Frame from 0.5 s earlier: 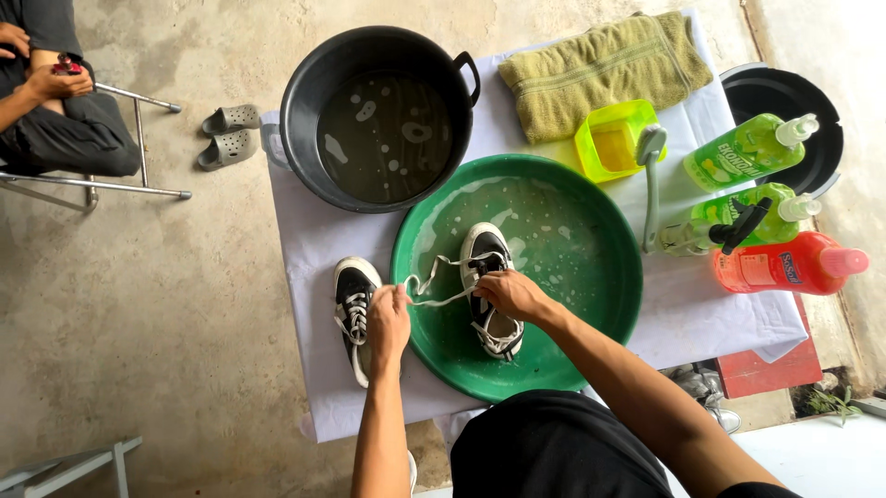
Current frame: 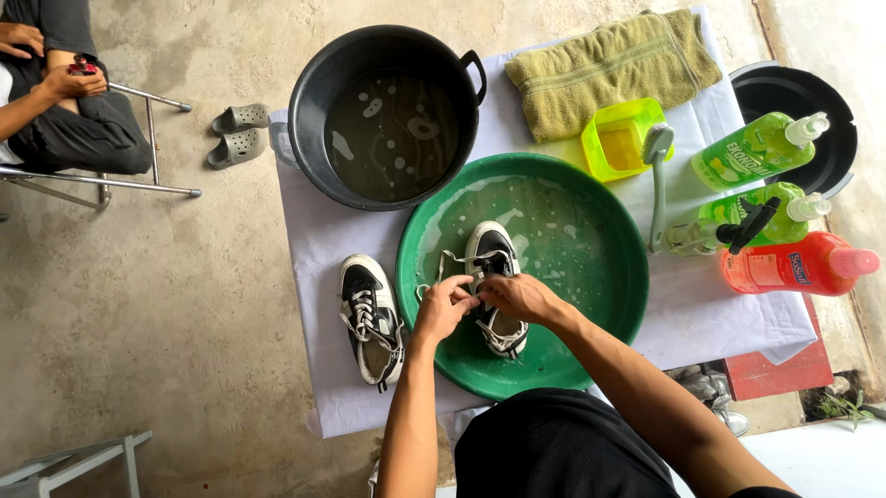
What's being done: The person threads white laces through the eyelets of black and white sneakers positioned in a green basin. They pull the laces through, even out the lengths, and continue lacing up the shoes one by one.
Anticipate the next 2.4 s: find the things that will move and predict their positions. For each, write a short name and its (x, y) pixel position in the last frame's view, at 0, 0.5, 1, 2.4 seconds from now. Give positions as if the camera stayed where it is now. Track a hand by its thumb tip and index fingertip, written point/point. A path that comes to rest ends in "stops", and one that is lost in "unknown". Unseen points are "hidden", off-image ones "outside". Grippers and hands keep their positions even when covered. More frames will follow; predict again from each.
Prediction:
white shoelace: (451, 274) (459, 275) (467, 265) (473, 267)
left hand: (476, 301)/(471, 281) (462, 283)/(462, 284) (473, 266)/(476, 262) (475, 271)/(470, 263)
right hand: (491, 296)/(486, 279) (487, 288)/(498, 277) (487, 290)/(492, 275) (497, 269)/(497, 272)

